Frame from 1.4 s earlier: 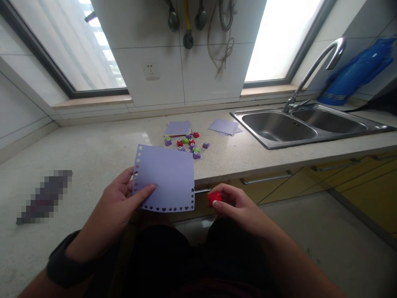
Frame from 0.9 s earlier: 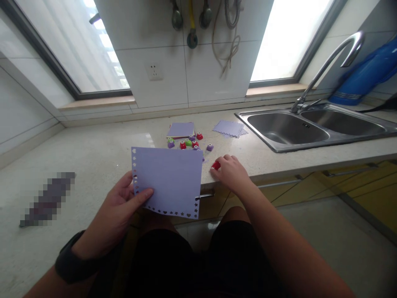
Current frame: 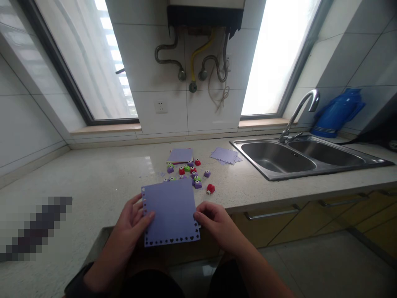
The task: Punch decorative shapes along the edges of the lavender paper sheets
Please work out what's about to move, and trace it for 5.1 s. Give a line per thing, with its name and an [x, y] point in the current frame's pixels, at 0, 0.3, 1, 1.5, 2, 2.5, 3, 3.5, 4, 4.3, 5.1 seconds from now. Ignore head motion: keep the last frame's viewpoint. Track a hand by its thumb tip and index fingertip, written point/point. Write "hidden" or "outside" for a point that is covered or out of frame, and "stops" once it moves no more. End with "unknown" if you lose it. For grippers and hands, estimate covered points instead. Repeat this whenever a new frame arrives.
lavender paper sheet with punched edges: [171, 212] [183, 261] [155, 291] [153, 293] [168, 240] [172, 216] [182, 224] [185, 246] [167, 197] [149, 170] [157, 176]
red craft punch: [211, 189] [211, 189] [211, 189] [207, 189] [208, 188] [210, 188] [210, 188] [210, 188] [214, 188] [217, 185] [199, 176]
left hand: [154, 208]/[146, 192] [167, 251]/[179, 230] [169, 250]/[170, 257] [164, 235]/[168, 241] [160, 219]/[164, 220] [152, 208]/[154, 207] [152, 211]/[161, 208] [175, 237]/[182, 235] [157, 197]/[160, 195] [145, 180]/[146, 175] [149, 178]/[153, 176]
right hand: [192, 214]/[196, 220] [179, 252]/[181, 256] [177, 246]/[177, 253] [203, 196]/[205, 200] [202, 188]/[202, 189] [210, 205]/[207, 205] [204, 214]/[201, 213] [208, 201]/[201, 196] [214, 188]/[208, 187] [215, 187]/[213, 187] [201, 177]/[203, 174]

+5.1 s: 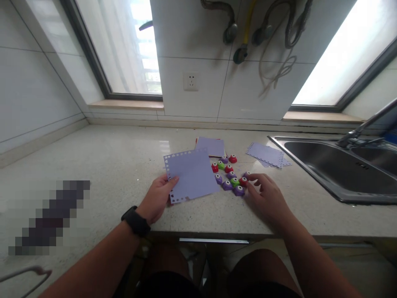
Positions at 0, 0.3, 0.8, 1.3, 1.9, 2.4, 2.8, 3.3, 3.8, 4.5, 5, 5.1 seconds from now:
lavender paper sheet with punched edges: [191, 175] [193, 178] [192, 178] [193, 178] [189, 172] [182, 168] [179, 167] [184, 169] [193, 175] stops
purple craft punch: [227, 185] [227, 185] [227, 185] [227, 185] [227, 185] [227, 185] [226, 184] [238, 181] [218, 200] stops
left hand: [182, 177]/[184, 173] [182, 178]/[185, 174] [177, 175]/[181, 176] [177, 175]/[183, 174] [177, 175]/[180, 174] [180, 179]/[177, 172] [180, 181]/[177, 170] [187, 188]/[184, 173] [197, 196]/[194, 196] [194, 196]/[190, 202] [193, 198]/[188, 210] [193, 198]/[188, 210]
right hand: [246, 183]/[246, 179] [246, 185]/[245, 181] [244, 187]/[244, 181] [244, 187]/[244, 182] [245, 186]/[244, 181] [247, 184]/[244, 179] [229, 188]/[226, 178] [236, 187]/[240, 181] [223, 197]/[222, 197] stops

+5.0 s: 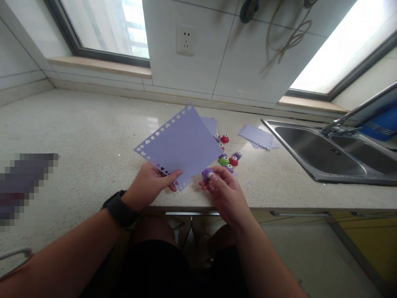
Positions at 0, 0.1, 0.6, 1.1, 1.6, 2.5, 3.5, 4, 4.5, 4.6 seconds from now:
purple craft punch: [208, 175] [207, 175] [207, 176] [206, 177] [205, 177] [203, 180] stops
right hand: [211, 174]/[211, 172] [210, 174]/[210, 172] [211, 175]/[210, 173] [207, 177]/[208, 173] [206, 178]/[206, 173] [204, 183]/[203, 180] [203, 186]/[203, 179] [202, 186]/[202, 180] stops

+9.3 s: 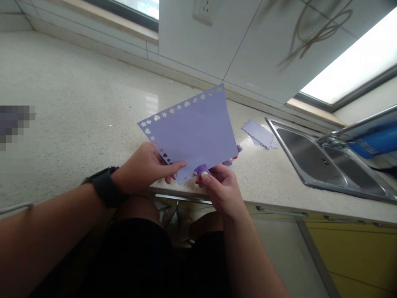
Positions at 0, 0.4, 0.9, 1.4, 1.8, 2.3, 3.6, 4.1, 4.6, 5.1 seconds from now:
lavender paper sheet with punched edges: [192, 132] [192, 133] [193, 133] [192, 133] [193, 133] [195, 135] [179, 122] stops
purple craft punch: [202, 171] [202, 173] [203, 174] [203, 173] [203, 173] [205, 177] [229, 183] [236, 189] [236, 176] [219, 166]
left hand: [186, 166]/[175, 175] [186, 167]/[175, 176] [186, 168]/[174, 177] [186, 168]/[173, 178] [186, 169]/[173, 178] [187, 172]/[174, 181] [179, 154]/[169, 167] stops
right hand: [201, 175]/[201, 173] [201, 176]/[200, 175] [201, 176]/[201, 175] [201, 176]/[201, 176] [202, 175]/[202, 176] [203, 177]/[204, 178] [238, 179]/[219, 161] [244, 181]/[221, 162] [248, 173]/[234, 160] [225, 163]/[219, 162]

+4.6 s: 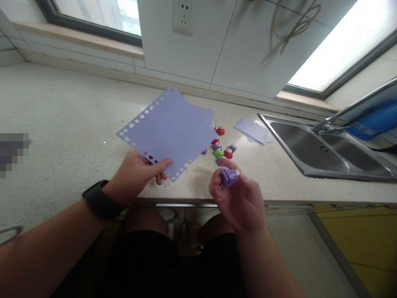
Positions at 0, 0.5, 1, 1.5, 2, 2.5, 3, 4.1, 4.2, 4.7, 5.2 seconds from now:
lavender paper sheet with punched edges: [168, 132] [169, 134] [166, 134] [162, 132] [177, 141] [185, 148] [158, 135] [161, 138] [161, 139] [161, 138] [164, 140]
purple craft punch: [230, 177] [213, 168] [207, 160] stops
green craft punch: hidden hidden [215, 133] [215, 133] [215, 133] [215, 133] [215, 133] [216, 106] [216, 107] [214, 115] [214, 119]
left hand: [171, 162]/[162, 177] [171, 162]/[162, 176] [170, 160]/[162, 176] [171, 158]/[168, 166] [177, 167]/[171, 184] [159, 151]/[163, 159] [159, 146]/[158, 141] [158, 143]/[157, 144] [159, 144]/[157, 145] [157, 144]/[157, 151] [158, 144]/[160, 144]
right hand: [239, 173]/[224, 162] [218, 165]/[212, 165] [212, 158]/[211, 158] [197, 169]/[197, 171] [213, 151]/[210, 157] [214, 155]/[215, 159] [239, 121]/[235, 124] [215, 109]/[219, 106] [214, 112]/[220, 106] [210, 124]/[220, 103] [206, 126]/[220, 104]

